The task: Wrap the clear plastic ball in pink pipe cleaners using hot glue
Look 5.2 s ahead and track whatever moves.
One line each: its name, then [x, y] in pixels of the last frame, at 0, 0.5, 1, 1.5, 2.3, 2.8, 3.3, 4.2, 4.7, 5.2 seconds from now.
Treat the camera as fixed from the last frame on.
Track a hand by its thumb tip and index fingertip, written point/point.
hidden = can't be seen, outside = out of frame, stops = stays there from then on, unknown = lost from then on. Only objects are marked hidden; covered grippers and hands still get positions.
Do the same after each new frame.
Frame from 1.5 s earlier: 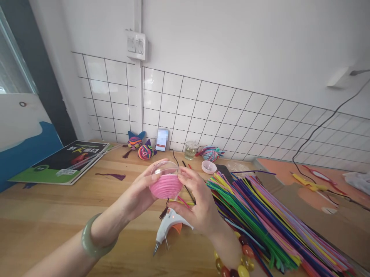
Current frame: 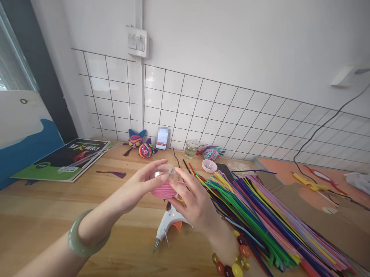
right hand: [171, 196]/[169, 181] [171, 199]/[173, 176] [194, 182]/[187, 179] [189, 186]/[182, 183] [186, 189]/[180, 187] [187, 191]/[179, 189] [188, 191]/[178, 186] [192, 186]/[179, 180] [187, 188]/[176, 181] [181, 193]/[178, 182]

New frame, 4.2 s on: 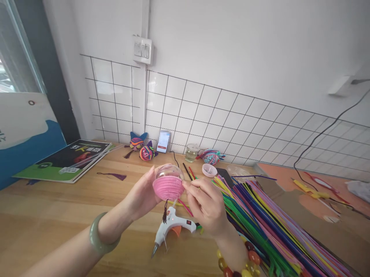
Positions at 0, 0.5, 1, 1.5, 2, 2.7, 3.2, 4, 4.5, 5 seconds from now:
clear plastic ball with pink pipe cleaner wrap and tassel: [169, 182] [167, 184] [167, 183] [167, 182] [169, 184] [166, 184] [167, 185] [158, 175] [158, 170] [156, 173]
white hot glue gun: [169, 222] [169, 222] [169, 222] [169, 222] [169, 222] [169, 222] [169, 222] [170, 224] [192, 207] [201, 177]
left hand: [156, 165]/[173, 166] [164, 174]/[170, 166] [165, 178]/[171, 163] [162, 173]/[172, 166] [165, 175]/[176, 169] [168, 179]/[171, 167] [169, 179]/[171, 167] [154, 165]/[166, 160] [155, 163]/[163, 158] [163, 166]/[162, 161]
right hand: [191, 189]/[180, 184] [187, 191]/[177, 185] [181, 196]/[178, 185] [176, 196]/[180, 183] [178, 196]/[179, 182] [175, 196]/[174, 184] [191, 186]/[186, 180] [176, 230]/[188, 224] [200, 207]/[197, 212] [205, 183]/[200, 185]

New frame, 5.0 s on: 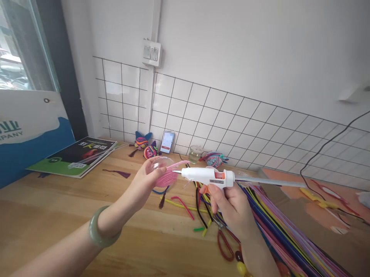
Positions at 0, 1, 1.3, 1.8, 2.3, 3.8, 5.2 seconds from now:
clear plastic ball with pink pipe cleaner wrap and tassel: [161, 172] [164, 173] [164, 174] [165, 173] [165, 174] [163, 172] [174, 184]
white hot glue gun: [206, 177] [203, 178] [203, 178] [203, 178] [204, 178] [211, 170] [182, 220]
left hand: [168, 166]/[167, 161] [170, 167]/[168, 161] [170, 167]/[169, 161] [171, 168]/[169, 161] [171, 167]/[169, 161] [168, 164]/[169, 161] [177, 177]/[174, 168]
right hand: [210, 184]/[204, 186] [206, 186]/[203, 179] [206, 187]/[203, 180] [207, 187]/[203, 181] [207, 187]/[203, 179] [219, 171]/[209, 187] [196, 183]/[192, 185]

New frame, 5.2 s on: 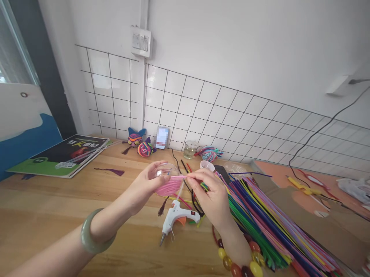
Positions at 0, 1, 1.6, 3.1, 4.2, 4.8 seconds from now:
clear plastic ball with pink pipe cleaner wrap and tassel: [168, 180] [169, 182] [169, 183] [169, 184] [164, 204] [164, 195]
left hand: [171, 173]/[168, 163] [170, 172]/[174, 169] [167, 172]/[179, 170] [165, 173]/[175, 173] [169, 181]/[180, 186] [168, 180]/[178, 178]
right hand: [190, 178]/[186, 180] [191, 182]/[178, 179] [189, 186]/[177, 178] [170, 205]/[177, 169] [166, 229]/[163, 182] [171, 213]/[170, 188]

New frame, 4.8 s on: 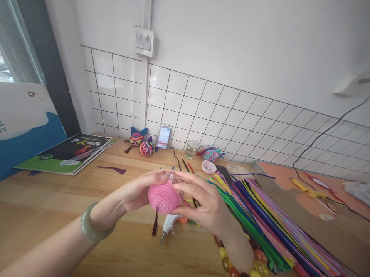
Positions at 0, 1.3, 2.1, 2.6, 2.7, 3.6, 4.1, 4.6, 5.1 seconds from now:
clear plastic ball with pink pipe cleaner wrap and tassel: [165, 194] [164, 182] [159, 171] [157, 168] [158, 168] [160, 170] stops
white hot glue gun: [171, 220] [175, 214] [193, 195] [201, 173] stops
left hand: [170, 178]/[179, 177] [167, 174]/[170, 161] [159, 164]/[161, 150] [158, 160]/[161, 148] [159, 160]/[161, 148] [159, 160]/[163, 150] stops
right hand: [172, 211]/[171, 186] [184, 211]/[187, 209] [198, 196]/[194, 198] [201, 181]/[199, 182] [198, 182]/[199, 184] [197, 182]/[198, 179] stops

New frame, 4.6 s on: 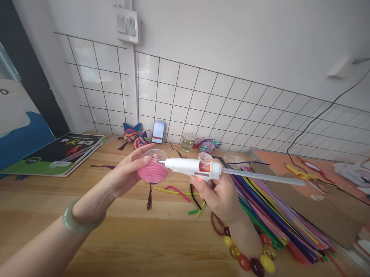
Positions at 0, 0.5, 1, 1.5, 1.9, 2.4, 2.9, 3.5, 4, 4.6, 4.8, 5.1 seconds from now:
clear plastic ball with pink pipe cleaner wrap and tassel: [154, 166] [154, 166] [153, 167] [153, 166] [154, 167] [155, 168] [162, 174] [161, 176] [165, 176] stops
white hot glue gun: [192, 168] [193, 167] [192, 167] [201, 164] [174, 200] [168, 204] stops
left hand: [151, 156]/[157, 147] [152, 157]/[157, 147] [152, 156]/[157, 147] [151, 156]/[154, 146] [153, 157]/[155, 146] [157, 161]/[154, 144] [166, 173]/[161, 148] [170, 180]/[164, 151] [173, 192]/[167, 148] [169, 173]/[166, 154] [170, 177]/[166, 154] [169, 175]/[168, 156]
right hand: [192, 177]/[194, 173] [192, 176]/[195, 171] [192, 177]/[195, 172] [203, 171]/[197, 177] [175, 201]/[175, 205] [170, 206]/[178, 207] [172, 179]/[170, 162] [169, 182]/[167, 165] [175, 178]/[170, 168] [172, 179]/[169, 170] [170, 179]/[167, 170] [169, 180]/[167, 169]

